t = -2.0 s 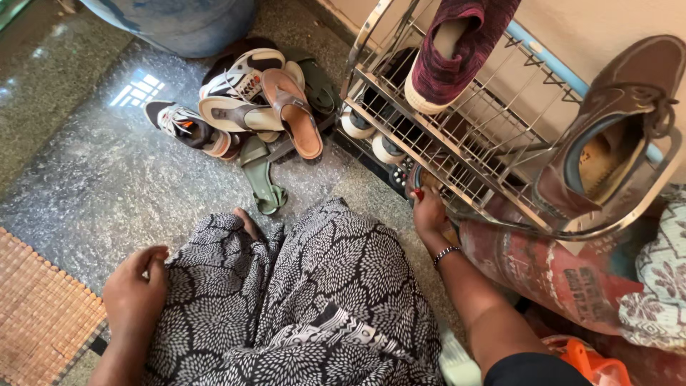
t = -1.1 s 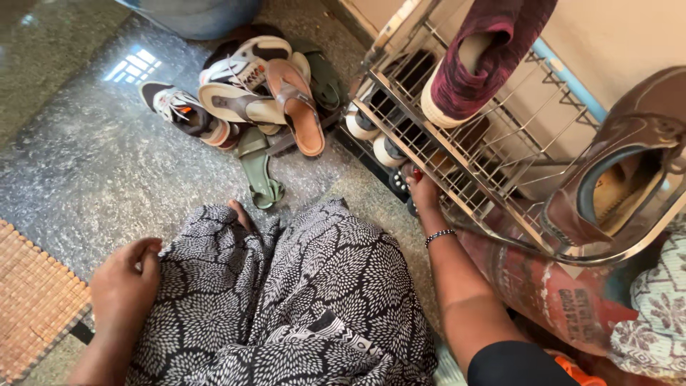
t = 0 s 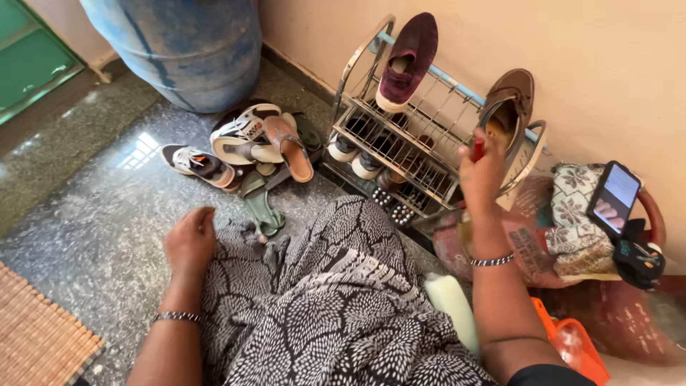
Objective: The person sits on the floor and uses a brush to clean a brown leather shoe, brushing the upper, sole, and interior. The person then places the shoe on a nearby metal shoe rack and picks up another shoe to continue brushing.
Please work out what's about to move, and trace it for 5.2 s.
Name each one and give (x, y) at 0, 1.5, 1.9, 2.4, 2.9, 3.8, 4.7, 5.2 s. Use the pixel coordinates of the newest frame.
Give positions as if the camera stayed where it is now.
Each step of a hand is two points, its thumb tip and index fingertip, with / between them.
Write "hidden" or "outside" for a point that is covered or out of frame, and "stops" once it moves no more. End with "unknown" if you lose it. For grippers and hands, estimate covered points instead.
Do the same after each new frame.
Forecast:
brown leather lace-up shoe: (506, 113) (342, 54) (325, 110) (227, 189) (226, 197) (235, 196) (229, 183) (228, 189)
red-handled paintbrush: (477, 152) (375, 147) (345, 179) (319, 222) (321, 228) (257, 195) (279, 232) (256, 187)
left hand: (209, 214)/(211, 211) (206, 219)/(203, 211) (210, 218)/(208, 209) (236, 217)/(188, 208) (219, 222)/(166, 209) (202, 220)/(184, 191) (204, 207)/(187, 188) (201, 206)/(189, 185)
right hand: (463, 147)/(477, 134) (405, 73)/(394, 80) (325, 114)/(329, 110) (261, 252)/(267, 242) (273, 262)/(269, 259) (287, 219)/(279, 201) (301, 222)/(301, 214) (274, 216)/(266, 201)

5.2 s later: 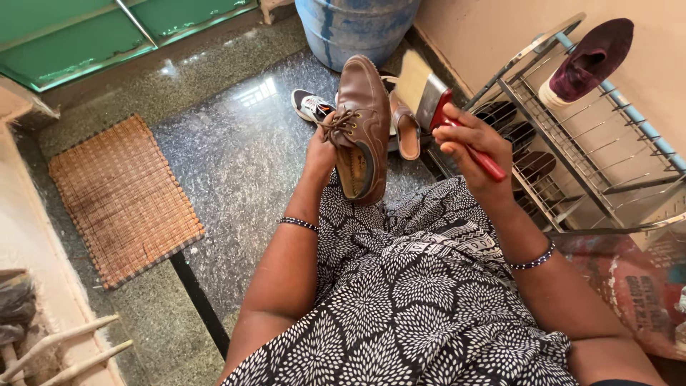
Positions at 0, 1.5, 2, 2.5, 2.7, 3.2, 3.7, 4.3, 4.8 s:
brown leather lace-up shoe: (361, 129) (361, 124) (363, 126) (386, 131) (391, 133) (385, 130) (385, 132) (404, 147) (410, 148)
red-handled paintbrush: (442, 116) (421, 161) (438, 164) (462, 115) (438, 154) (441, 155) (452, 150) (457, 143) (483, 125)
left hand: (342, 132)/(337, 111) (344, 131)/(337, 110) (344, 133)/(338, 108) (357, 138)/(363, 108) (359, 144)/(369, 113) (354, 143)/(364, 111) (355, 144)/(365, 113) (377, 156)/(386, 136) (383, 157)/(396, 141)
right hand: (446, 147)/(444, 132) (433, 165)/(425, 154) (442, 168)/(440, 162) (453, 152)/(453, 141) (457, 165)/(452, 154) (447, 171)/(446, 163) (445, 173)/(442, 163) (464, 176)/(458, 167) (503, 149)/(520, 128)

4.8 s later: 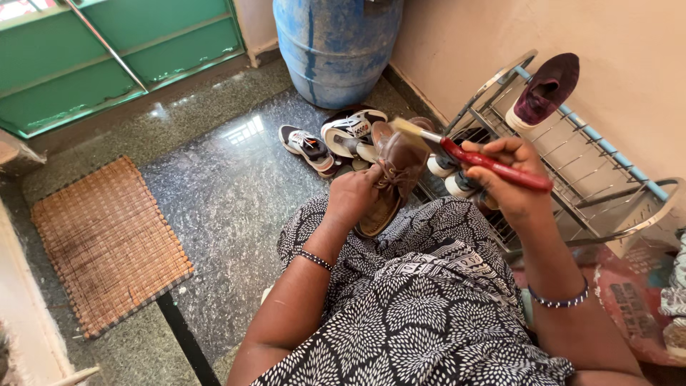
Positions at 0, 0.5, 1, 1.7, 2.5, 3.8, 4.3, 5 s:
brown leather lace-up shoe: (394, 175) (404, 182) (410, 190) (402, 186) (399, 177) (387, 173) (391, 175) (400, 178)
red-handled paintbrush: (456, 150) (482, 157) (487, 162) (456, 153) (478, 142) (478, 162) (491, 179) (431, 187)
left hand: (370, 184)/(381, 169) (373, 195)/(391, 176) (379, 197)/(396, 184) (385, 194)/(395, 169) (381, 184)/(383, 170) (353, 179)/(365, 160) (353, 181)/(366, 162) (362, 185)/(349, 182)
right hand: (475, 170)/(488, 151) (504, 142)/(513, 133) (505, 141)/(512, 128) (463, 160)/(487, 151) (488, 149)/(491, 148) (477, 181)/(482, 176) (445, 182)/(436, 168) (412, 181)/(414, 178)

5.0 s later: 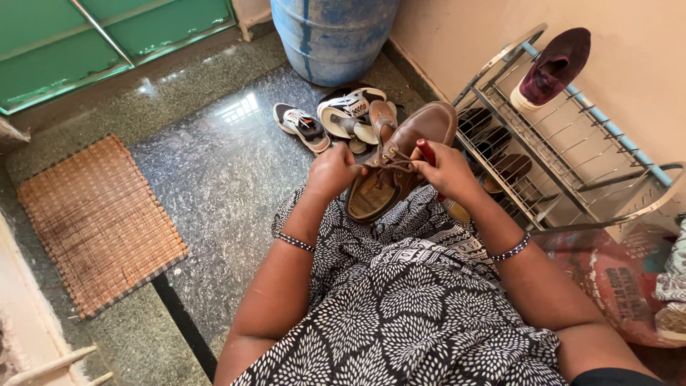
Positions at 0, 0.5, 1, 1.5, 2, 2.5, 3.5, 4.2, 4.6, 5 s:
brown leather lace-up shoe: (402, 161) (410, 146) (398, 159) (395, 155) (387, 163) (389, 177) (387, 131) (374, 128) (363, 117) (368, 122)
red-handled paintbrush: (434, 172) (439, 175) (431, 185) (447, 191) (481, 153) (451, 166) (419, 159) (474, 125) (408, 199) (479, 118)
left hand: (362, 169)/(347, 165) (381, 165)/(389, 164) (373, 153)/(382, 151) (385, 162)/(388, 152) (382, 166)/(387, 157) (385, 180)/(390, 165) (348, 146)/(361, 133) (330, 134)/(350, 122) (320, 120)/(338, 111) (334, 122)/(347, 117)
right hand: (414, 165)/(416, 162) (414, 170)/(411, 166) (410, 194)/(405, 187) (436, 208)/(431, 182) (513, 158)/(521, 143) (469, 159)/(471, 150) (447, 172)/(450, 163) (455, 186)/(459, 183) (427, 228)/(424, 232) (471, 167)/(465, 180)

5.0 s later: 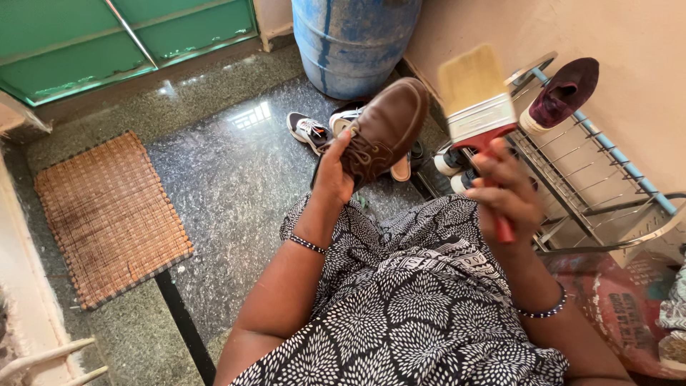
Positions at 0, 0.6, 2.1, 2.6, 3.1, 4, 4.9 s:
brown leather lace-up shoe: (377, 134) (365, 121) (377, 135) (376, 135) (366, 127) (367, 125) (375, 144)
red-handled paintbrush: (486, 134) (405, 213) (431, 179) (428, 196) (414, 180) (406, 236) (489, 167)
left hand: (346, 132)/(358, 129) (332, 130)/(341, 116) (339, 136)/(365, 127) (325, 138)/(360, 133) (314, 135)/(343, 129) (327, 133)/(350, 126) (405, 179)/(403, 161)
right hand: (476, 180)/(470, 191) (424, 244)/(428, 248) (446, 203)/(444, 200) (439, 217)/(438, 212) (439, 202)/(432, 200) (423, 258)/(415, 252) (498, 191)/(499, 184)

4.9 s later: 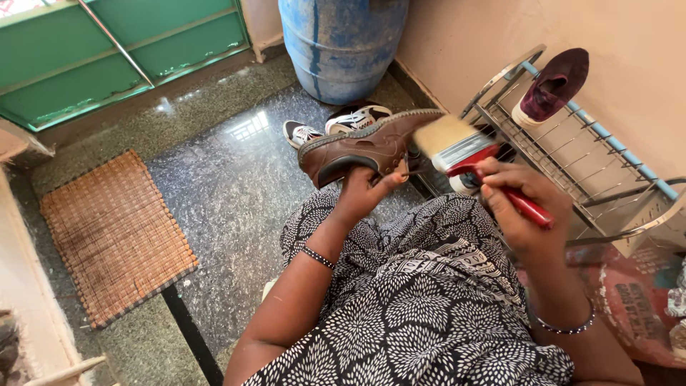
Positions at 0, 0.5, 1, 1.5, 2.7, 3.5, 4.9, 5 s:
brown leather lace-up shoe: (367, 147) (367, 146) (367, 144) (365, 141) (364, 148) (371, 178) (367, 155) (368, 152)
red-handled paintbrush: (477, 164) (510, 141) (422, 187) (399, 202) (489, 153) (483, 166) (461, 155) (462, 151)
left hand: (398, 180)/(396, 162) (397, 179)/(393, 169) (394, 182)/(390, 170) (393, 179)/(390, 165) (394, 178)/(389, 169) (373, 173)/(364, 172) (367, 174)/(369, 160) (365, 180)/(359, 157)
right hand: (488, 188)/(488, 181) (504, 167)/(503, 160) (443, 211)/(439, 203) (412, 231)/(409, 227) (495, 170)/(494, 164) (499, 171)/(501, 162) (486, 175)/(487, 164) (491, 178)/(494, 168)

